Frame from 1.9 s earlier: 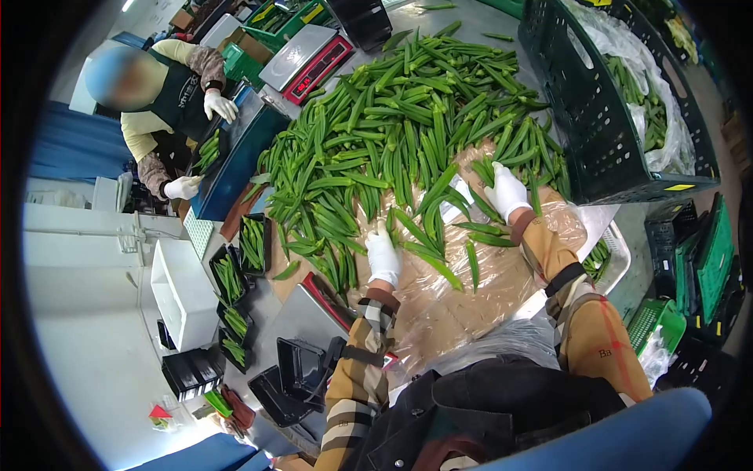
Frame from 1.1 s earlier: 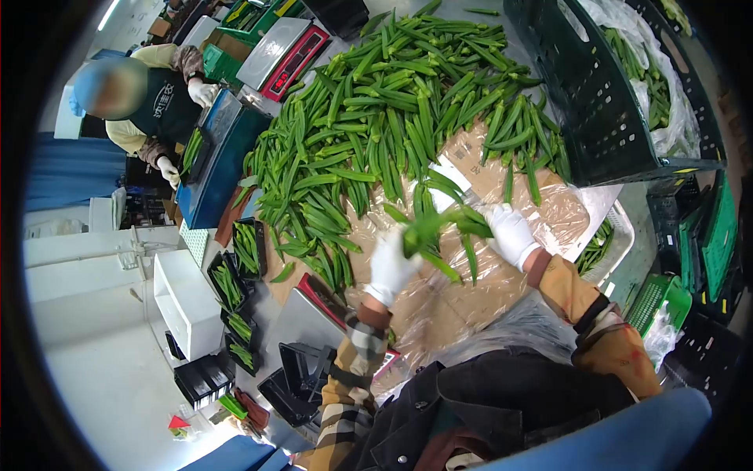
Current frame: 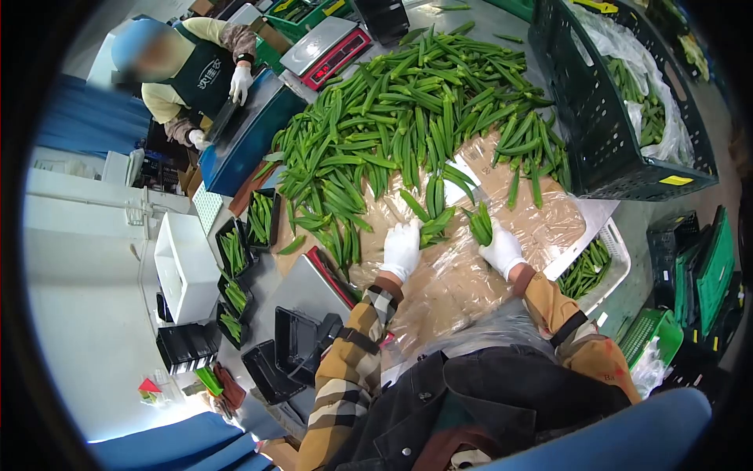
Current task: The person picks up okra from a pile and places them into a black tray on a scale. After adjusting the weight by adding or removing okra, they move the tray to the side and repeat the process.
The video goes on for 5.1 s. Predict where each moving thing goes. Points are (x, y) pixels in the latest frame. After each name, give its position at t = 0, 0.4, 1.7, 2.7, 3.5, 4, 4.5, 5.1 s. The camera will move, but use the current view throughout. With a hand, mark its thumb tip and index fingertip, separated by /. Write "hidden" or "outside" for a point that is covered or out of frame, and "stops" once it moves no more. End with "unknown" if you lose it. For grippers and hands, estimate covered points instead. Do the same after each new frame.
black plastic tray: (300, 341) (300, 341) (300, 341) (303, 319) (301, 320) (282, 290) (258, 218) (258, 218)
bunch of okra: (479, 225) (434, 278) (304, 319) (304, 319) (304, 319) (283, 290) (255, 217) (255, 217)
okra pod: hidden hidden (411, 314) (426, 280) (325, 303) hidden hidden hidden
left hand: (414, 240)/(415, 228) (427, 292)/(433, 275) (248, 386)/(248, 376) (299, 348)/(279, 335) (295, 360)/(273, 355) (280, 326)/(282, 316) (253, 268)/(249, 264) (279, 374)/(283, 373)
right hand: (483, 247)/(491, 224) (453, 282)/(439, 264) (398, 303)/(395, 301) (426, 292)/(424, 287) (338, 313)/(321, 295) (386, 293)/(378, 280) (432, 281)/(425, 264) (378, 290)/(367, 281)

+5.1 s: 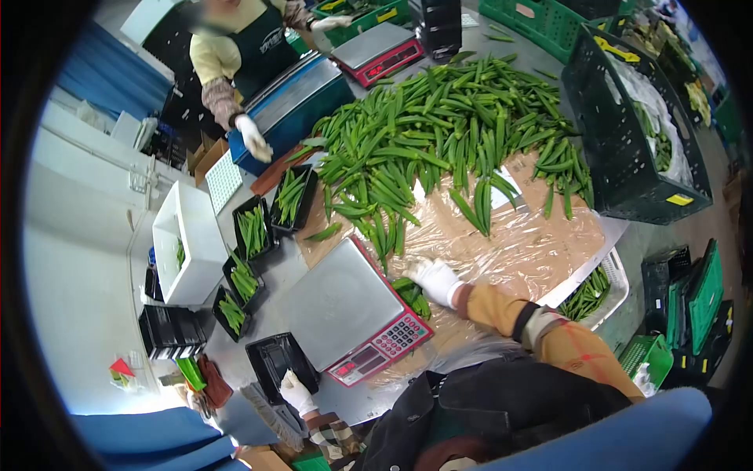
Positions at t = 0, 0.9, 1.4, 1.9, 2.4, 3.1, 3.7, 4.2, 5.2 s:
black plastic tray: (281, 365) (320, 321) stops
bunch of okra: hidden hidden hidden (516, 203) (471, 228) (504, 261) (513, 257) (439, 298) (317, 323)
left hand: (289, 371)/(293, 371) (366, 316)/(357, 302) (433, 232)/(427, 215) (442, 222)/(436, 204) (465, 245)/(468, 225) (469, 295)/(471, 275) (468, 273)/(460, 261) (443, 298)/(437, 281) (274, 385)/(276, 377)
right hand: (421, 284)/(410, 274) (571, 155)/(578, 153) (477, 233)/(475, 221) (519, 208)/(515, 201) (489, 222)/(488, 210) (514, 266)/(514, 244) (512, 263)/(506, 254) (454, 286)/(439, 289) (504, 279)/(500, 283)

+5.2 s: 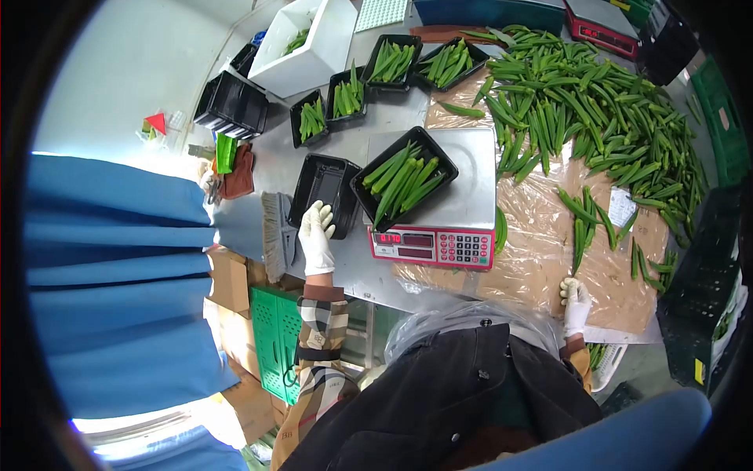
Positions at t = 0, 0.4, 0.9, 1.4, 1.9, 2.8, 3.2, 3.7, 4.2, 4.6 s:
black plastic tray: (404, 178) (403, 178) (436, 155) (433, 193) (447, 185) (449, 62) stops
black plastic tray: (322, 193) (322, 193) (322, 193) (322, 193) (322, 193) (322, 193) (331, 194) (379, 182) (438, 169) (426, 177)
bunch of okra: (402, 179) (404, 179) (435, 156) (433, 193) (446, 186) (448, 61) stops
left hand: (312, 207)/(319, 201) (371, 218)/(361, 202) (421, 186)/(406, 187) (401, 216)/(400, 210) (416, 211)/(398, 184) (431, 80)/(431, 81) (353, 167)/(341, 155) (389, 195)/(384, 187) (444, 195)/(440, 181) (452, 165)/(454, 153)
right hand: (573, 281)/(567, 281) (571, 276)/(565, 279) (570, 279)/(565, 280) (626, 271)/(629, 268) (548, 203)/(551, 182) (588, 285)/(590, 277) (583, 280)/(583, 276) (582, 283)/(587, 274) (663, 272)/(682, 277) (663, 263)/(671, 269)

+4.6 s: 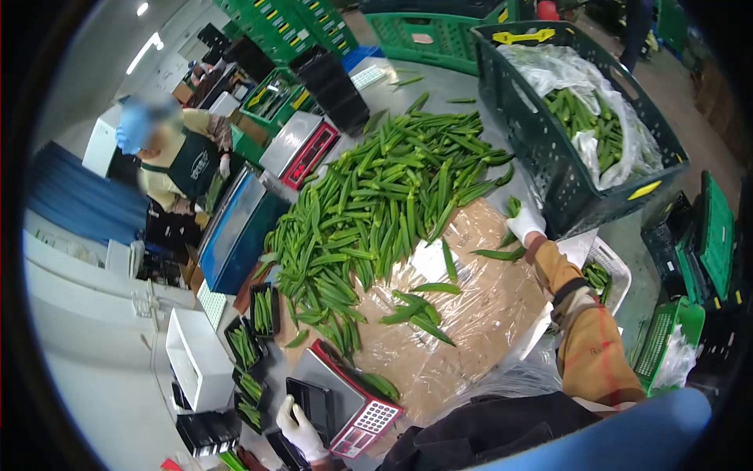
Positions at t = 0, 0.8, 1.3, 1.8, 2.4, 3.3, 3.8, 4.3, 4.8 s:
bunch of okra: hidden hidden (433, 298) (434, 304) (455, 287) (340, 387) (311, 411) stops
left hand: (296, 407)/(290, 400) (404, 231)/(374, 213) (429, 306)/(409, 276) (426, 351)/(397, 333) (396, 362)/(362, 353) (325, 407)/(322, 388) (273, 433)/(275, 422) (293, 460)/(294, 453) (313, 439)/(308, 436)
right hand: (506, 222)/(519, 210) (408, 212)/(425, 178) (421, 294)/(419, 272) (441, 304)/(440, 265) (457, 304)/(453, 290) (332, 412)/(333, 405) (386, 368)/(377, 349) (472, 333)/(467, 316) (478, 342)/(473, 333)

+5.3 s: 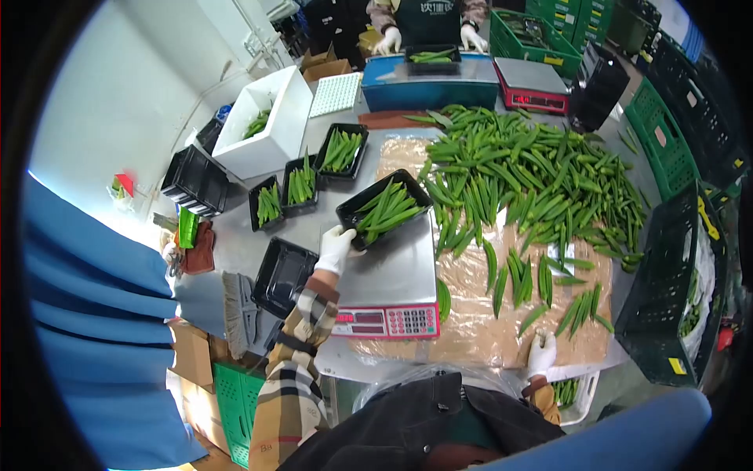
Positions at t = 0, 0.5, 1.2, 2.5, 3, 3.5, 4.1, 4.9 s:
black plastic tray: (384, 210) (388, 153) stops
bunch of okra: (387, 211) (389, 152) stops
bunch of okra: (581, 310) (581, 310) (581, 310) (583, 298) (605, 301) (637, 306) (587, 281) (437, 288)
left hand: (354, 232)/(356, 228) (370, 179)/(369, 172) (390, 257)/(389, 247) (540, 285)/(504, 254) (512, 277)/(508, 237) (514, 290)/(511, 284) (509, 305)/(507, 289) (450, 296)/(442, 270)
right hand: (538, 338)/(538, 332) (538, 337)/(538, 333) (536, 337)/(539, 333) (574, 309)/(604, 295) (604, 310)/(612, 302) (629, 304)/(635, 299) (586, 288)/(598, 285) (449, 293)/(440, 280)

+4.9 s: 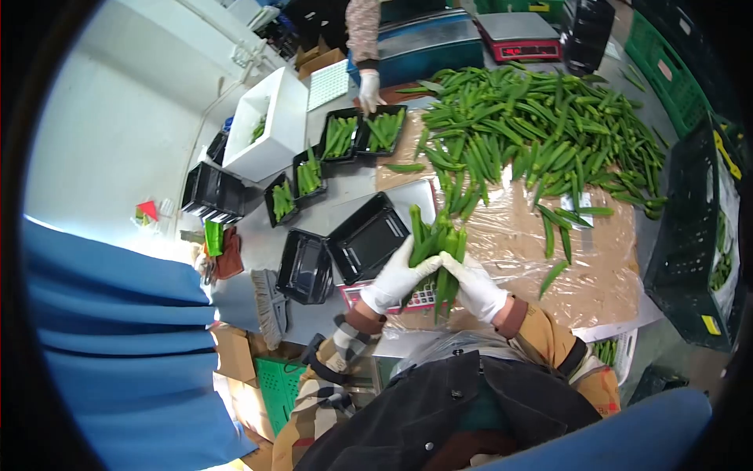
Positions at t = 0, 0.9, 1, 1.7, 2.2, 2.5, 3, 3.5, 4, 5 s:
black plastic tray: (368, 237) (368, 237) (368, 237) (384, 175) (387, 129) stops
black plastic tray: (305, 266) (305, 266) (305, 266) (305, 266) (305, 266) (305, 266) (308, 265) (298, 228) (407, 237) (407, 237)
bunch of okra: (438, 253) (358, 238) (358, 238) (381, 178) (386, 129) stops
okra pod: hidden (285, 297) (294, 302) (352, 236) (351, 186) (293, 254) (298, 287) (296, 282) (440, 192) hidden
left hand: (441, 259)/(435, 234) (282, 273)/(276, 264) (287, 279)/(282, 271) (351, 203)/(353, 207) (353, 154)/(357, 155) (306, 248)/(306, 250) (311, 285)/(309, 283) (314, 272)/(311, 267) (465, 194)/(463, 177) (542, 213)/(529, 187)
right hand: (444, 256)/(435, 245) (513, 295)/(507, 296) (512, 295)/(507, 296) (512, 291)/(506, 295) (512, 291)/(506, 295) (512, 291)/(505, 295) (513, 294)/(506, 297) (536, 285)/(547, 290) (587, 237)/(586, 236) (587, 212)/(579, 205)

